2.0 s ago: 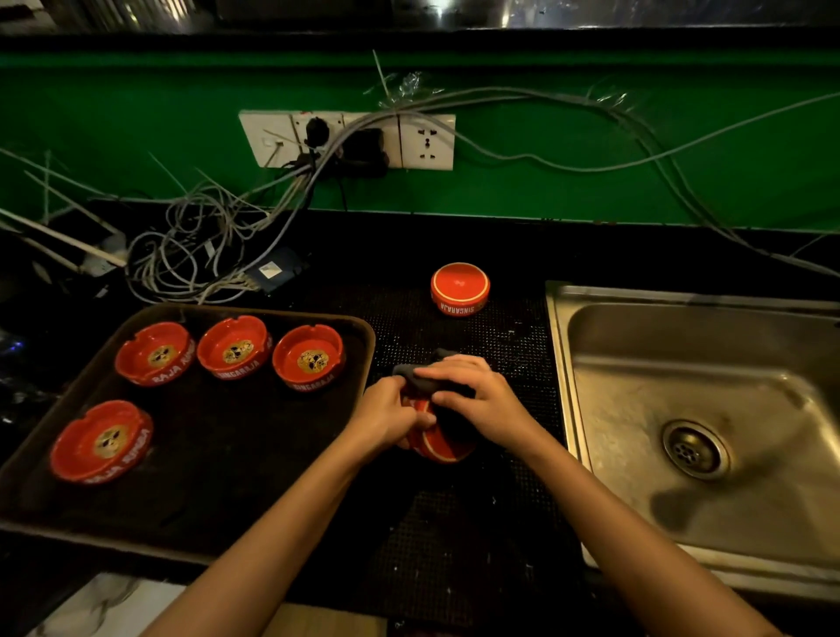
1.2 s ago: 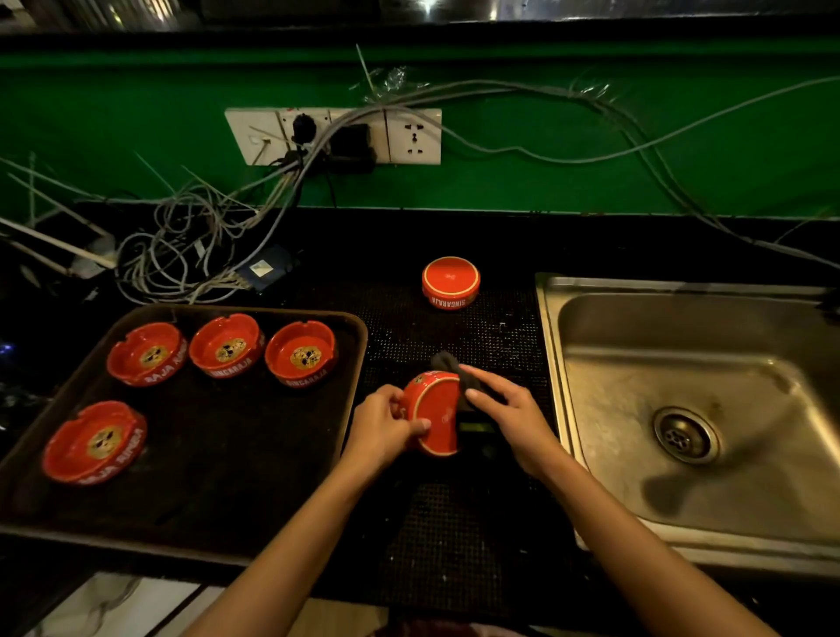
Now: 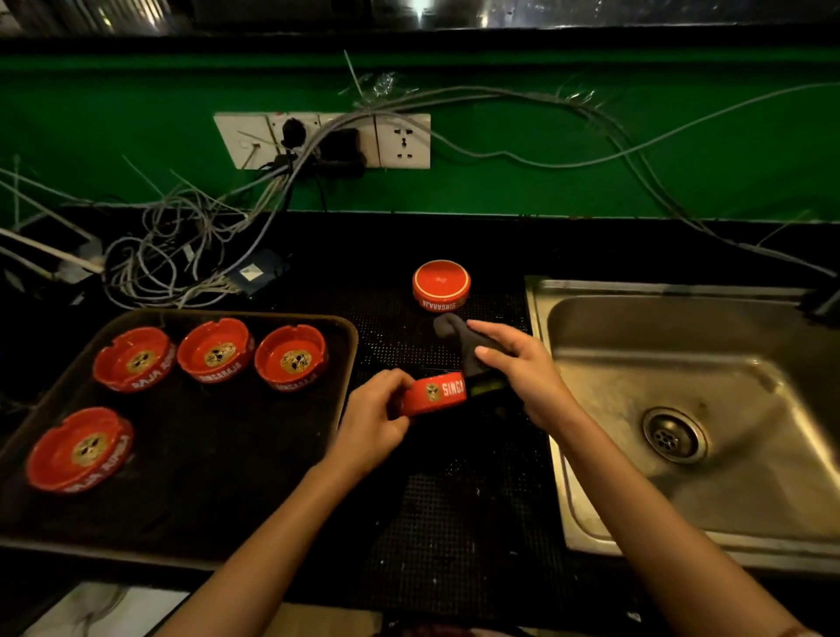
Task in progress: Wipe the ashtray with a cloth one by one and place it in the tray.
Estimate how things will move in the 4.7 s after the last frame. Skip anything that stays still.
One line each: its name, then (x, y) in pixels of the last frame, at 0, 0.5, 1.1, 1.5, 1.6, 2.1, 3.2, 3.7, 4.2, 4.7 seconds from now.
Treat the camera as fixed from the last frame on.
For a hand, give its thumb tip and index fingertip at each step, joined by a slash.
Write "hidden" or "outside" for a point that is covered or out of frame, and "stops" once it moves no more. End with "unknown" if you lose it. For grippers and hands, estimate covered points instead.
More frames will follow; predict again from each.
red round ashtray: (436, 393) (429, 419) (430, 412) (435, 405) (437, 400) (427, 392) (439, 377) (432, 385) (416, 398) (407, 404)
dark grey cloth: (471, 355) (450, 376) (430, 416) (426, 412) (425, 410) (424, 401) (481, 376) (466, 396) (462, 370) (441, 383)
left hand: (408, 420)/(417, 395) (405, 435)/(392, 403) (398, 417)/(401, 393) (406, 399)/(403, 375) (410, 396)/(393, 376) (407, 379)/(417, 400) (424, 354)/(424, 369) (409, 370)/(419, 369) (403, 362)/(414, 353) (393, 377)/(402, 364)
right hand: (478, 353)/(469, 323) (454, 386)/(451, 365) (439, 469)/(426, 438) (442, 459)/(427, 430) (445, 452)/(433, 427) (444, 445)/(439, 417) (465, 414)/(456, 397) (417, 439)/(413, 407) (447, 426)/(439, 394) (402, 453)/(430, 423)

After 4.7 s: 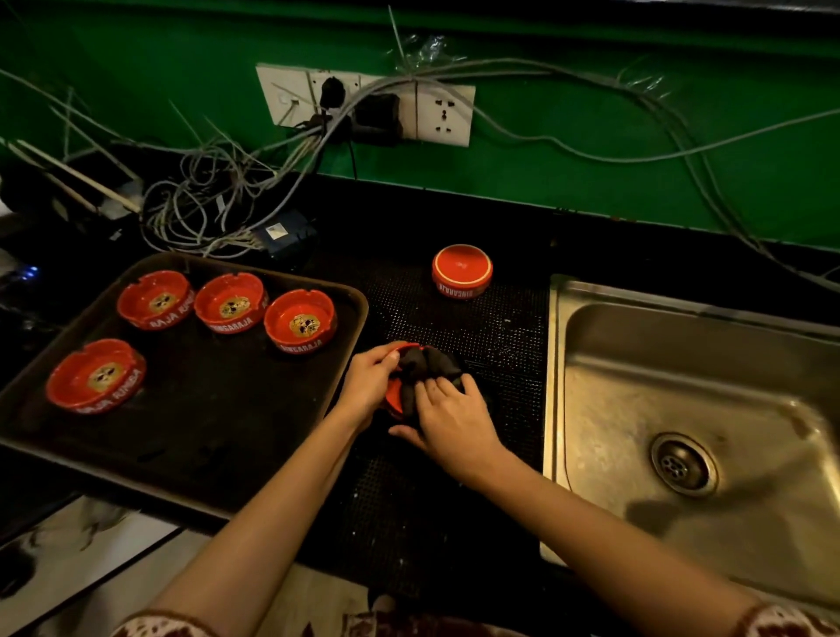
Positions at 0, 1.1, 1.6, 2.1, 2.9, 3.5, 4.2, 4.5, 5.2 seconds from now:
red round ashtray: (404, 385) (422, 371) (405, 376) (405, 370) (356, 368) (191, 384) (185, 389) (162, 396) (162, 396)
dark grey cloth: (427, 370) (432, 379) (403, 391) (405, 386) (456, 405) stops
left hand: (395, 355)/(406, 344) (406, 349)/(401, 353) (382, 356)/(389, 358) (383, 375)/(383, 354) (328, 366)/(328, 367) (140, 396)/(144, 396) (138, 405)/(148, 400) (169, 363)/(159, 348) (455, 271)/(429, 264)
right hand: (389, 432)/(424, 408) (447, 427)/(433, 401) (409, 437)/(399, 409) (414, 429)/(397, 405) (398, 391)/(421, 360) (222, 367)/(206, 377) (200, 383)/(195, 366) (248, 349)/(245, 332) (482, 272)/(501, 270)

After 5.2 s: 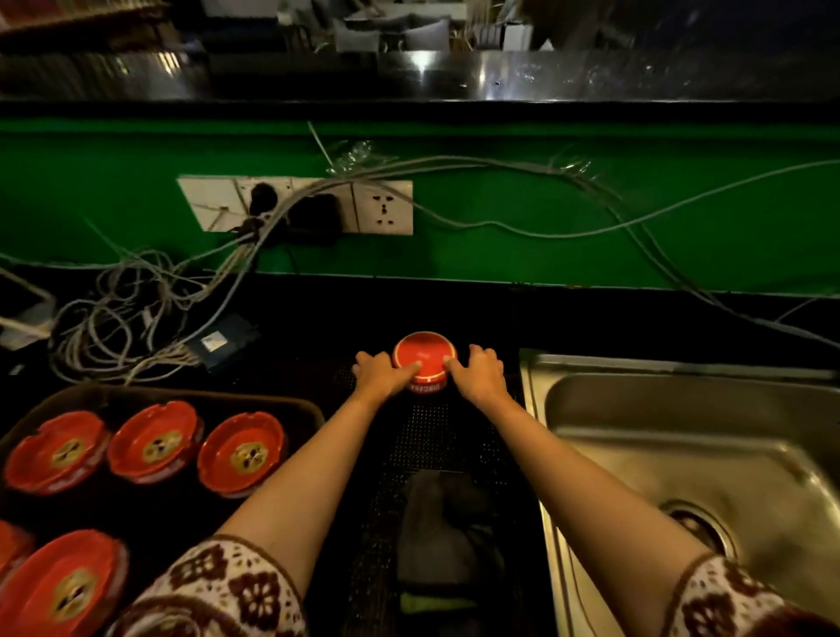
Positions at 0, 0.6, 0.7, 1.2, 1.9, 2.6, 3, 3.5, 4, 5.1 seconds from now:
red round ashtray: (424, 360) (421, 379) (411, 400) (363, 494) (383, 527) (398, 519) (405, 517) (400, 520) (392, 558) (419, 544)
dark grey cloth: (444, 539) (444, 539) (444, 539) (425, 555) (413, 542) (406, 566) (386, 546) (387, 564) (387, 539) (415, 530)
left hand: (417, 363)/(388, 357) (403, 393)/(389, 366) (395, 414)/(379, 381) (347, 506)/(337, 468) (381, 534)/(392, 519) (378, 530)/(385, 525) (374, 535)/(389, 523) (372, 534)/(383, 524) (389, 547)/(392, 522) (408, 538)/(406, 503)
right hand: (446, 360)/(466, 353) (444, 386)/(447, 373) (437, 406)/(439, 392) (424, 531)/(434, 482) (393, 532)/(382, 485) (411, 561)/(404, 507) (384, 540)/(380, 487) (389, 562)/(382, 509) (407, 542)/(374, 488) (429, 512)/(389, 468)

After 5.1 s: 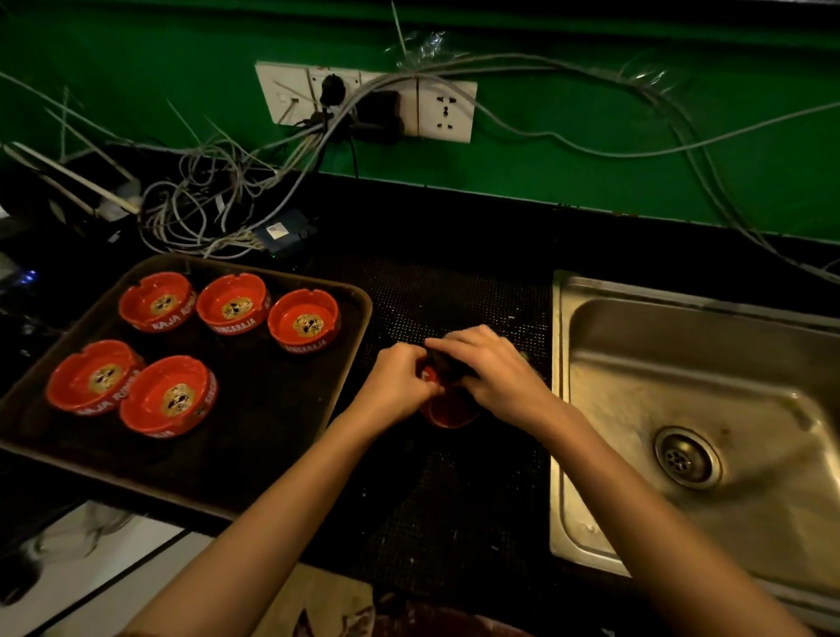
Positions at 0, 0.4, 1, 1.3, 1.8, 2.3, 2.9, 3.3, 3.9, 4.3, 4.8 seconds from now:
red round ashtray: (448, 398) (435, 390) (442, 387) (440, 393) (433, 397) (445, 400) (439, 399) (431, 397) (423, 394) (442, 398) (415, 420)
dark grey cloth: (451, 368) (476, 386) (480, 377) (455, 358) (445, 361) (452, 365) (443, 364) (458, 369) (448, 375) (483, 363) (450, 395)
left hand: (441, 388)/(440, 366) (433, 389)/(426, 361) (437, 396)/(425, 364) (441, 391)/(431, 355) (433, 398)/(428, 367) (442, 393)/(436, 371) (436, 388)/(430, 368) (434, 394)/(426, 360) (410, 373)/(416, 384) (420, 393)/(418, 378) (405, 402)/(415, 390)
right hand: (459, 374)/(430, 335) (459, 384)/(460, 338) (466, 378)/(458, 334) (457, 376)/(446, 327) (446, 376)/(431, 330) (457, 377)/(435, 333) (447, 377)/(436, 332) (450, 381)/(442, 335) (451, 400)/(436, 346) (468, 377)/(470, 339) (414, 421)/(414, 391)

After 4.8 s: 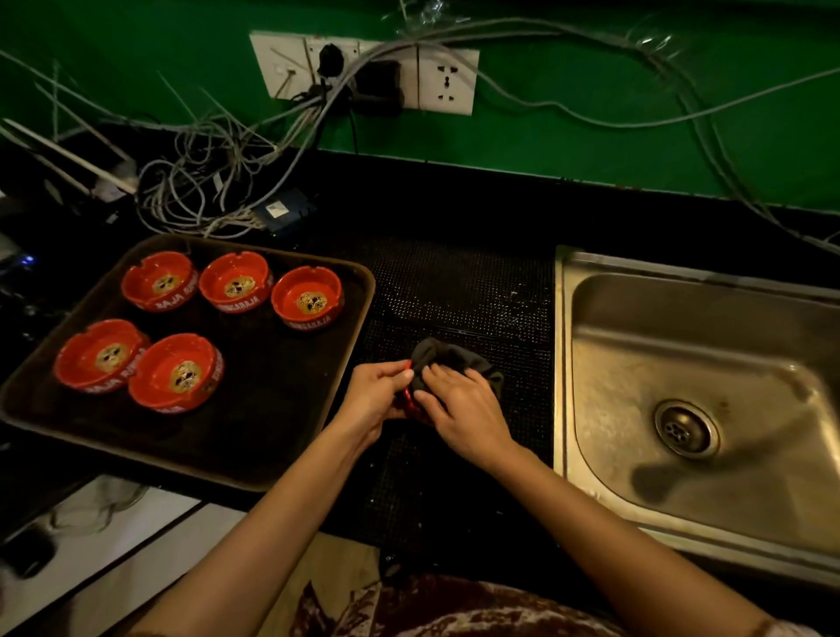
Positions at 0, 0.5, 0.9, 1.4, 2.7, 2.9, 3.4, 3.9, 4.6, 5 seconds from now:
red round ashtray: (420, 393) (437, 379) (444, 382) (461, 373) (455, 370) (449, 365) (450, 357) (457, 349) stops
dark grey cloth: (454, 368) (459, 376) (462, 399) (470, 398) (474, 389) (447, 389) (468, 373) (475, 366) (492, 365) (477, 379)
left hand: (410, 376)/(420, 364) (412, 368)/(421, 356) (426, 359)/(428, 351) (445, 351)/(436, 343) (435, 368)/(441, 372) (425, 363)/(438, 373) (437, 334)/(444, 348) (441, 352)/(444, 347) (448, 337)/(448, 330) (446, 333)/(440, 334)
right hand: (419, 393)/(419, 365) (411, 425)/(426, 384) (426, 426)/(445, 402) (469, 435)/(465, 411) (447, 416)/(445, 387) (436, 411)/(437, 382) (457, 410)/(442, 378) (457, 395)/(450, 369) (466, 403)/(454, 374) (457, 407)/(448, 377)

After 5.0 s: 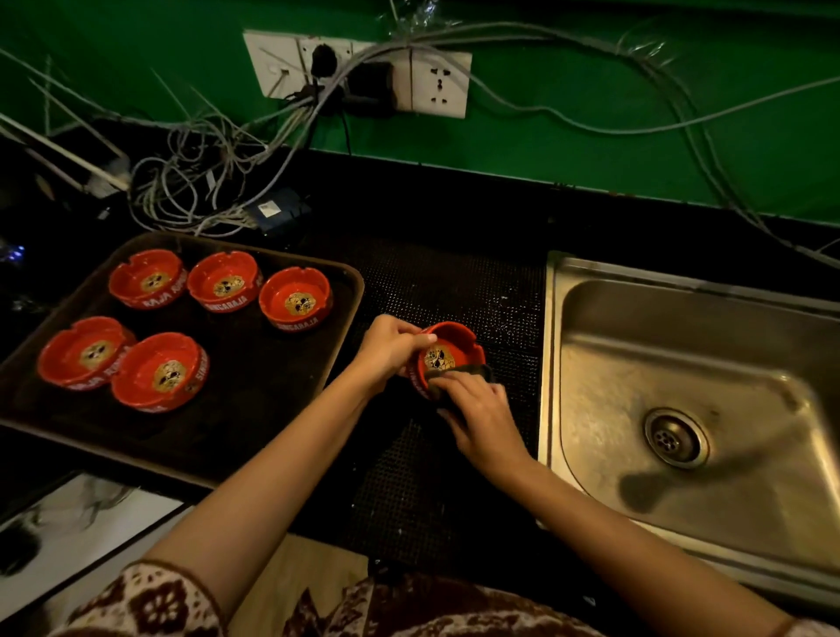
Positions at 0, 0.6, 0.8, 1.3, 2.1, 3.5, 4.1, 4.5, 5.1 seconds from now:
red round ashtray: (446, 357) (446, 353) (444, 350) (449, 348) (457, 353) (247, 389) stops
dark grey cloth: (461, 385) (477, 365) (475, 347) (469, 341) (503, 363) (475, 429) (490, 409) (488, 429) (416, 440)
left hand: (432, 337)/(427, 338) (426, 360)/(434, 352) (430, 358)/(437, 351) (429, 357)/(437, 347) (444, 350)/(442, 342) (199, 391)/(201, 381) (449, 414)/(464, 366) (470, 411)/(482, 390) (388, 432)/(369, 411)
right hand: (441, 412)/(432, 382) (464, 379)/(450, 364) (449, 366)/(435, 335) (451, 370)/(426, 337) (479, 399)/(467, 373) (274, 382)/(284, 374) (493, 435)/(501, 406) (513, 385)/(488, 392) (436, 415)/(458, 400)

